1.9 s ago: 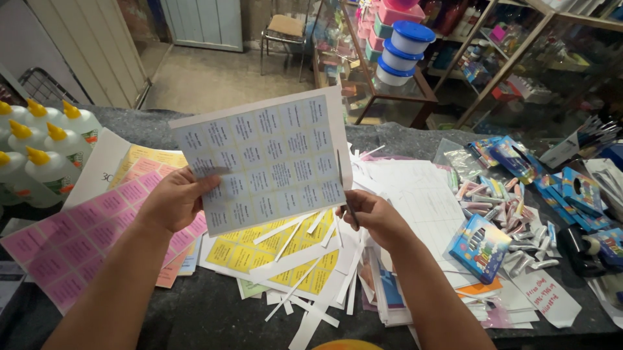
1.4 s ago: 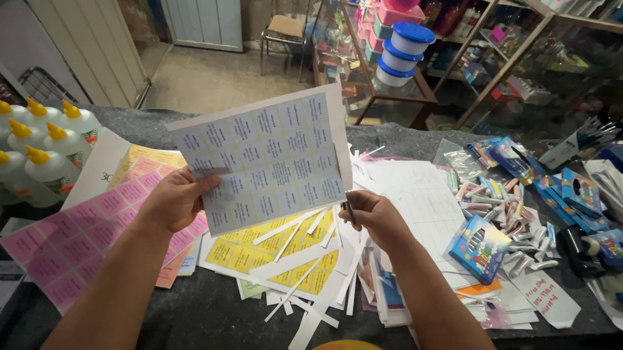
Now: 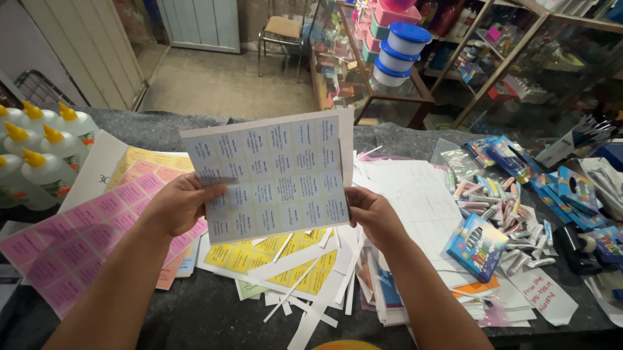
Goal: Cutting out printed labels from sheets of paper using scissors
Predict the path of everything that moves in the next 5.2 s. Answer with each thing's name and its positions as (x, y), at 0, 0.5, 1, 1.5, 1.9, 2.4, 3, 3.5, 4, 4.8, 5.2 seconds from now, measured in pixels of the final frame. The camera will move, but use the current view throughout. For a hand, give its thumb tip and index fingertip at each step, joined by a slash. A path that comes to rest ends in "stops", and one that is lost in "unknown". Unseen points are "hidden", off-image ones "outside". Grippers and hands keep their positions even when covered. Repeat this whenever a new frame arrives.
light blue printed label sheet: (272, 176) (272, 175) (275, 179) (280, 192) (281, 190) (283, 196) (280, 195) (274, 209) (271, 148) (234, 131) (239, 136)
black-handled scissors: (347, 194) (347, 193) (349, 191) (353, 192) (354, 191) (356, 188) (372, 179) (290, 156) (342, 123) (331, 200) (329, 200)
left hand: (227, 188)/(232, 178) (227, 188)/(233, 178) (230, 190)/(234, 179) (233, 197)/(240, 185) (234, 197)/(241, 186) (238, 199)/(244, 190) (236, 199)/(240, 193) (232, 195)/(230, 198) (183, 188)/(242, 167) (216, 167)/(220, 164) (221, 174)/(223, 166)
right hand: (341, 212)/(335, 194) (343, 211)/(336, 195) (339, 210)/(335, 192) (344, 208)/(340, 187) (346, 206)/(341, 187) (349, 204)/(344, 187) (361, 191)/(368, 173) (301, 176)/(293, 145) (324, 144)/(339, 116) (336, 225)/(326, 209) (333, 223)/(324, 206)

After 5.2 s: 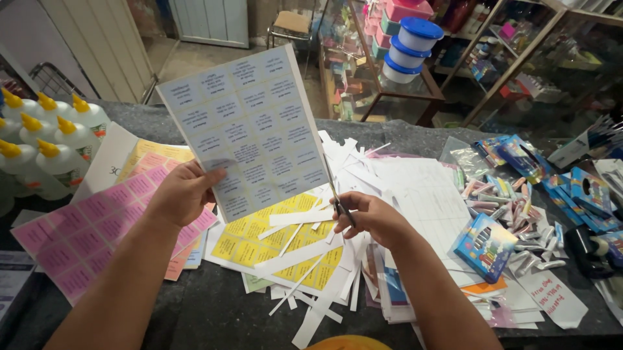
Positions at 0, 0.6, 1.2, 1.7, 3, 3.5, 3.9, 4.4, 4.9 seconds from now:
light blue printed label sheet: (248, 132) (248, 132) (246, 132) (246, 132) (247, 130) (247, 132) (264, 148) (263, 146) (269, 150)
left hand: (229, 170)/(232, 162) (227, 172)/(232, 160) (227, 172)/(232, 158) (226, 172)/(232, 158) (225, 171)/(229, 156) (227, 171)/(231, 160) (238, 183)/(244, 175) (240, 181)/(246, 173) (243, 182)/(250, 175)

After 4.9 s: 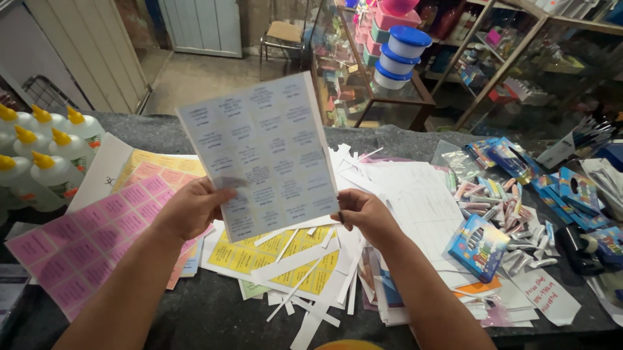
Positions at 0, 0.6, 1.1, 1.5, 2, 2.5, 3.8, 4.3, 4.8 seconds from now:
light blue printed label sheet: (263, 157) (275, 172) (276, 173) (281, 176) (282, 182) (283, 181) (293, 200) stops
black-handled scissors: (338, 202) (343, 195) (343, 196) (343, 199) (344, 197) (344, 197) (355, 184) stops
left hand: (237, 188)/(244, 181) (248, 199)/(255, 192) (248, 198)/(257, 191) (248, 197)/(254, 190) (250, 204)/(257, 195) (250, 203)/(258, 195) (256, 216)/(266, 209) stops
right hand: (330, 216)/(328, 200) (331, 213)/(326, 193) (333, 211)/(330, 198) (332, 211)/(330, 195) (332, 210)/(330, 193) (334, 207)/(333, 195) (339, 201)/(339, 185) stops

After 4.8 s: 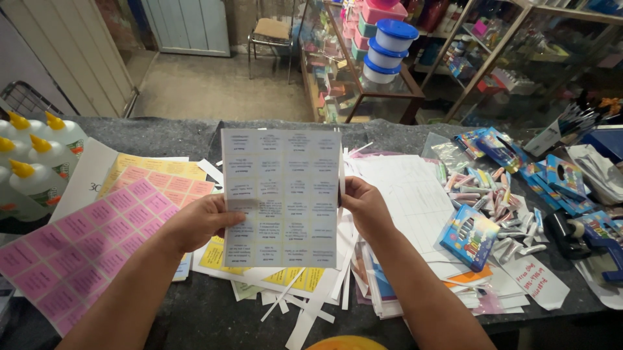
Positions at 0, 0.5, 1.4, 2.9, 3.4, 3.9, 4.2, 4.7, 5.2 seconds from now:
light blue printed label sheet: (280, 198) (279, 195) (259, 202) (205, 126) (214, 135) stops
black-handled scissors: (341, 184) (361, 178) (255, 134) (328, 191) (313, 201) stops
left hand: (244, 218)/(255, 209) (241, 214)/(249, 206) (235, 202)/(228, 213) (191, 161)/(181, 166) (198, 166)/(191, 166) stops
right hand: (328, 196)/(330, 185) (348, 193)/(357, 172) (277, 156)/(259, 105) (329, 209)/(324, 194) (316, 222)/(309, 206) stops

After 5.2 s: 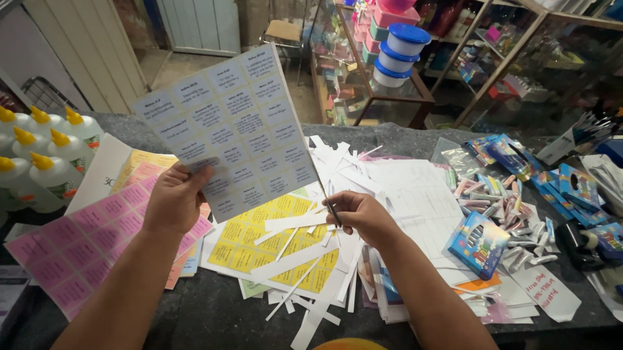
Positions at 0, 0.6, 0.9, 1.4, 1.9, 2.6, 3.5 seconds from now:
light blue printed label sheet: (232, 131) (235, 133) (256, 155) (257, 153) (259, 153) (277, 170) (277, 170)
black-handled scissors: (329, 203) (329, 204) (332, 204) (332, 201) (334, 201) (341, 197) (341, 194)
left hand: (215, 162)/(207, 163) (222, 161)/(209, 165) (234, 175)/(227, 175) (233, 176)/(230, 170) (235, 176)/(231, 171) (250, 190)/(247, 181) (249, 191)/(250, 179)
right hand: (327, 220)/(325, 204) (325, 222)/(324, 205) (324, 220)/(319, 199) (320, 217)/(318, 197) (326, 214)/(324, 198) (329, 214)/(323, 186) (332, 205)/(329, 187)

